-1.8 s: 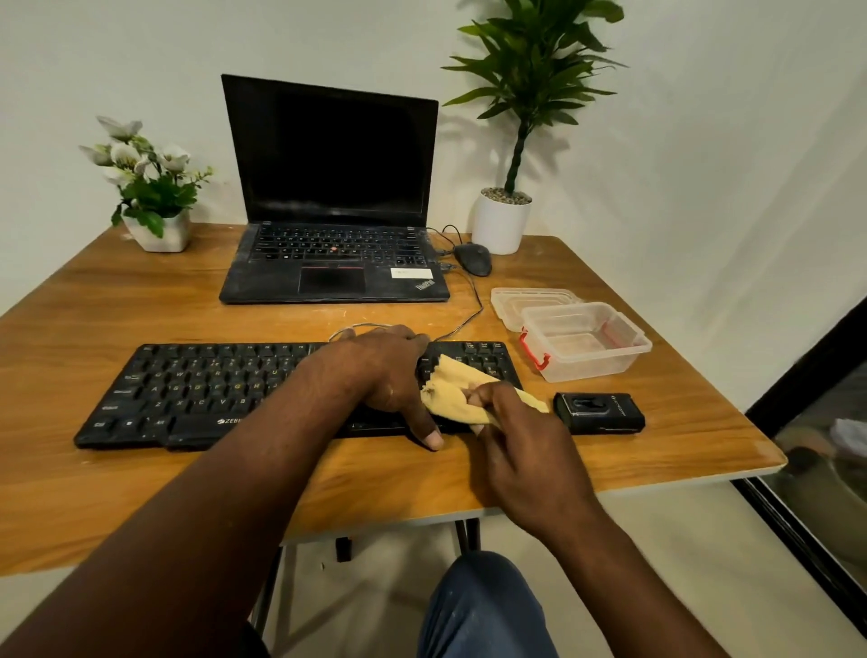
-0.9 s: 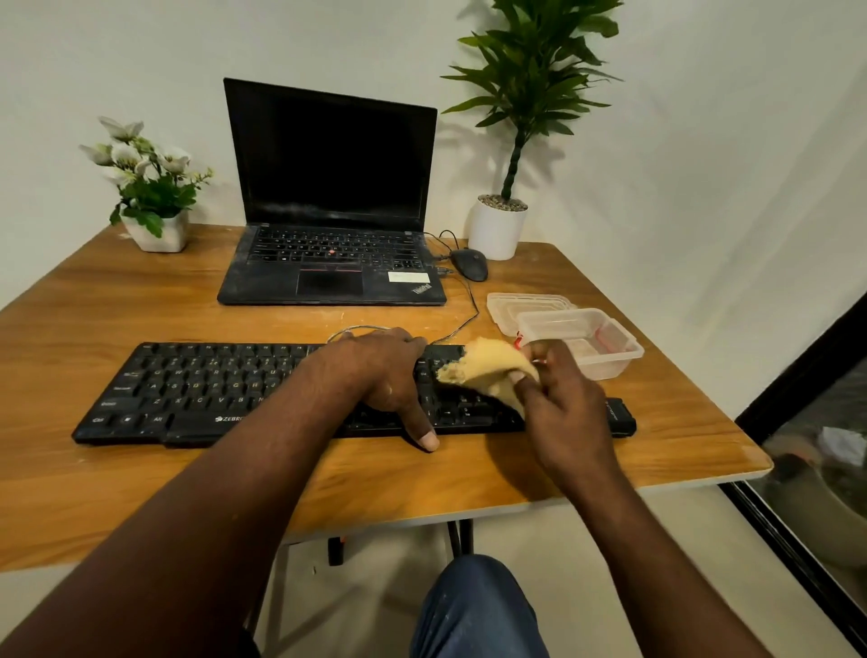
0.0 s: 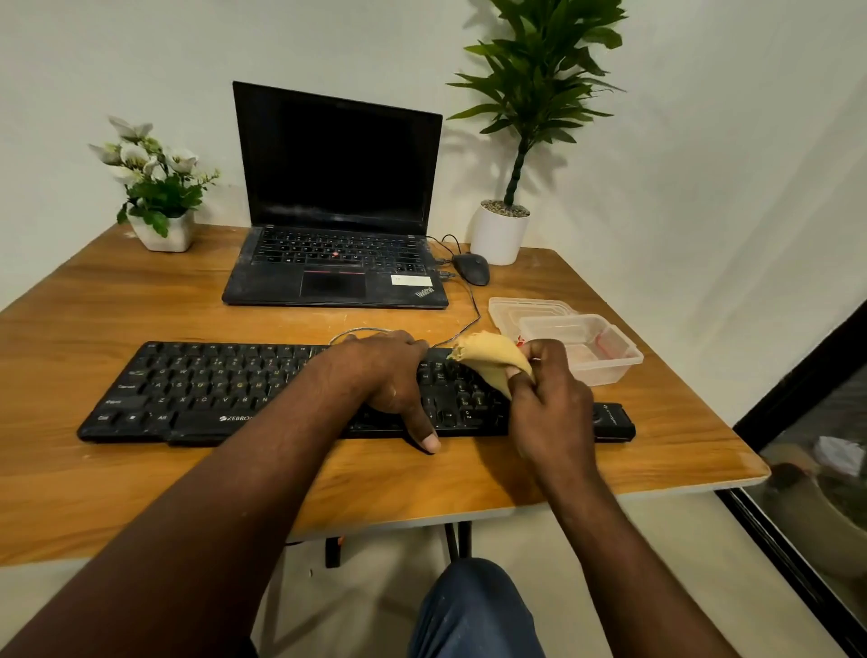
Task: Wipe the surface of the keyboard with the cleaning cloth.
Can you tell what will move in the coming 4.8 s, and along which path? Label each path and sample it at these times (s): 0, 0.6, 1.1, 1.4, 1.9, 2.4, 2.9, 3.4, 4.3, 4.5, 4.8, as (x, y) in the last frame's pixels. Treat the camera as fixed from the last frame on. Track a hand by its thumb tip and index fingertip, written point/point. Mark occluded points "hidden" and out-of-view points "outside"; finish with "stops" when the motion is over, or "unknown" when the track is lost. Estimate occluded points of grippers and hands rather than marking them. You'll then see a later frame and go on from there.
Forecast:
yellow cleaning cloth: (494, 355) (484, 401) (479, 401) (483, 397) (450, 356) (446, 395) (503, 306) (425, 380) (469, 405) (481, 424) (478, 413)
left hand: (432, 447)/(426, 344) (431, 446)/(424, 340) (431, 446)/(423, 340) (434, 445)/(425, 339) (431, 443)/(423, 315) (437, 442)/(423, 317) (438, 440)/(422, 308) (438, 441)/(420, 304) (437, 440)/(422, 321) stops
right hand: (516, 368)/(519, 347) (517, 423)/(507, 389) (505, 422)/(497, 390) (497, 429)/(493, 393) (459, 373)/(456, 347) (463, 414)/(456, 395) (517, 322)/(519, 299) (441, 397)/(428, 376) (492, 440)/(474, 414) (520, 444)/(504, 423) (487, 448)/(479, 415)

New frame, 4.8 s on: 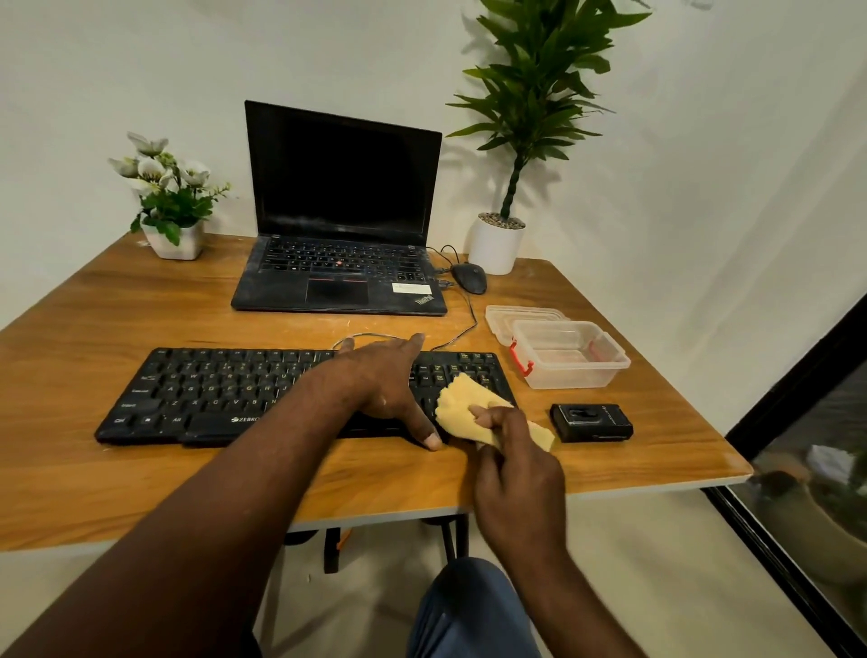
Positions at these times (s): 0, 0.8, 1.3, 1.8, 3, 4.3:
yellow cleaning cloth: (475, 411) (521, 418) (470, 419) (429, 387) (452, 435) (434, 458)
left hand: (438, 439)/(422, 328) (418, 438)/(413, 405) (433, 442)/(413, 441) (421, 438)/(401, 443) (415, 402)/(422, 400) (404, 442)/(405, 419)
right hand: (484, 444)/(477, 413) (547, 409)/(565, 388) (479, 458)/(470, 426) (437, 397)/(431, 367) (464, 384)/(440, 379) (471, 444)/(472, 411)

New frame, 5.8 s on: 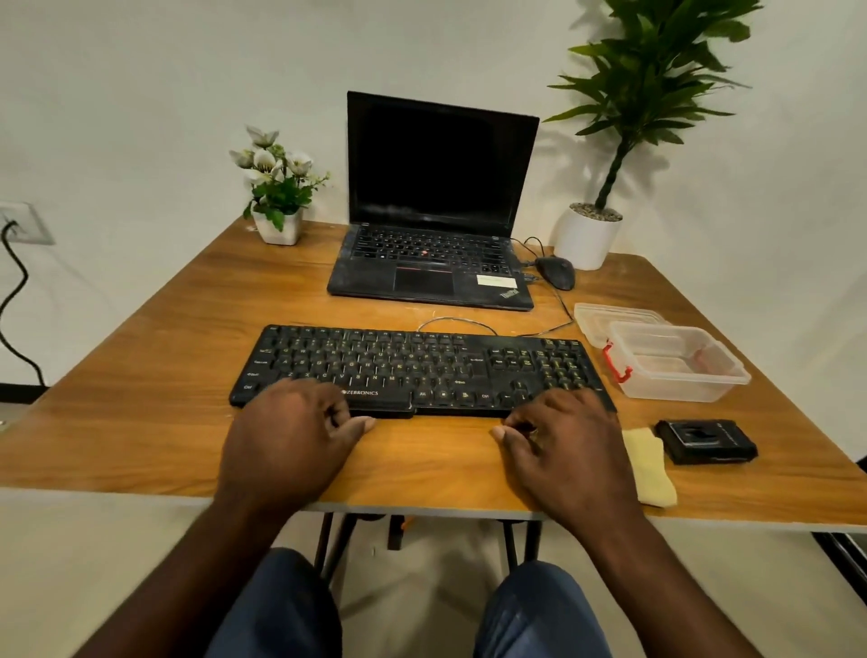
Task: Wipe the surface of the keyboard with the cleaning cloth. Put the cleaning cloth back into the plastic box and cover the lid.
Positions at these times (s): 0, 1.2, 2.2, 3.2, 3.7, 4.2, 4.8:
yellow cleaning cloth: (648, 467) (648, 467) (578, 434) (688, 350) (678, 361) (681, 358) (746, 340)
black external keyboard: (424, 370) (433, 325) stops
left hand: (372, 413)/(340, 429) (383, 346)/(356, 357) (577, 415)/(547, 404) (666, 318)/(637, 317) (649, 343)/(639, 317) (637, 354)/(624, 341) (732, 442)/(701, 402)
right hand: (499, 423)/(509, 416) (488, 370)/(515, 359) (608, 441)/(609, 392) (727, 314)/(733, 317) (685, 349)/(710, 337) (684, 349)/(692, 351) (731, 449)/(718, 406)

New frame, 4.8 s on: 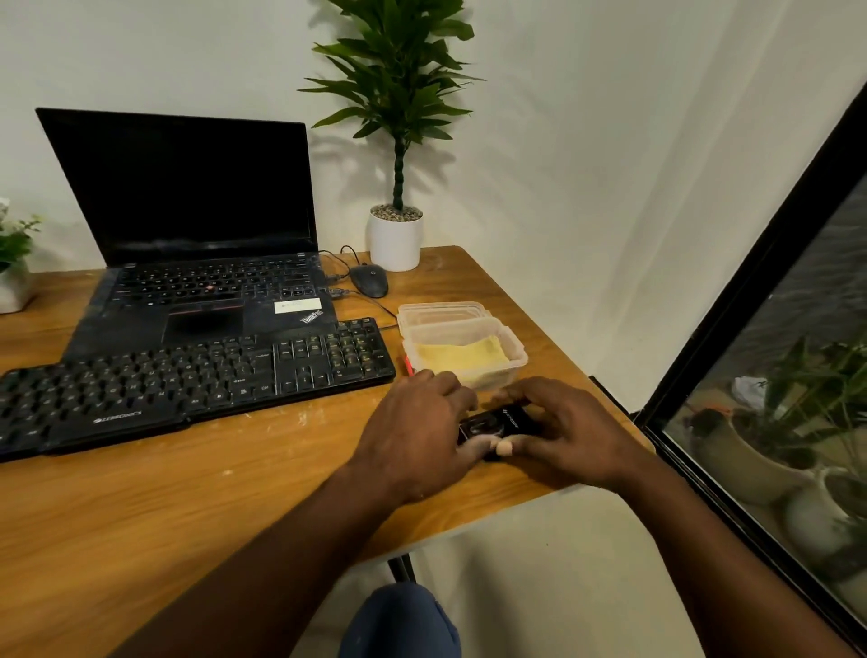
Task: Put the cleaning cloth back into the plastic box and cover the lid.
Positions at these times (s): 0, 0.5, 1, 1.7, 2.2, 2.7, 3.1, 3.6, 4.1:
small black rectangular device: (496, 426) (479, 367) (460, 354) stops
clear plastic lid: (446, 317) (446, 317) (446, 317) (446, 317) (445, 298) (459, 335) (462, 342) (463, 351) (462, 351)
left hand: (501, 433)/(481, 397) (468, 391)/(449, 333) (451, 364)/(438, 338) (413, 294)/(395, 310) (394, 290)/(400, 277) (424, 351)/(405, 313) (437, 373)/(411, 328) (442, 385)/(417, 343) (442, 370)/(412, 332)
right hand: (500, 442)/(496, 396) (501, 388)/(497, 339) (475, 361)/(468, 333) (511, 291)/(510, 322) (499, 295)/(500, 293) (513, 322)/(512, 317) (517, 341)/(519, 331) (522, 343)/(526, 336) (520, 341)/(516, 332)

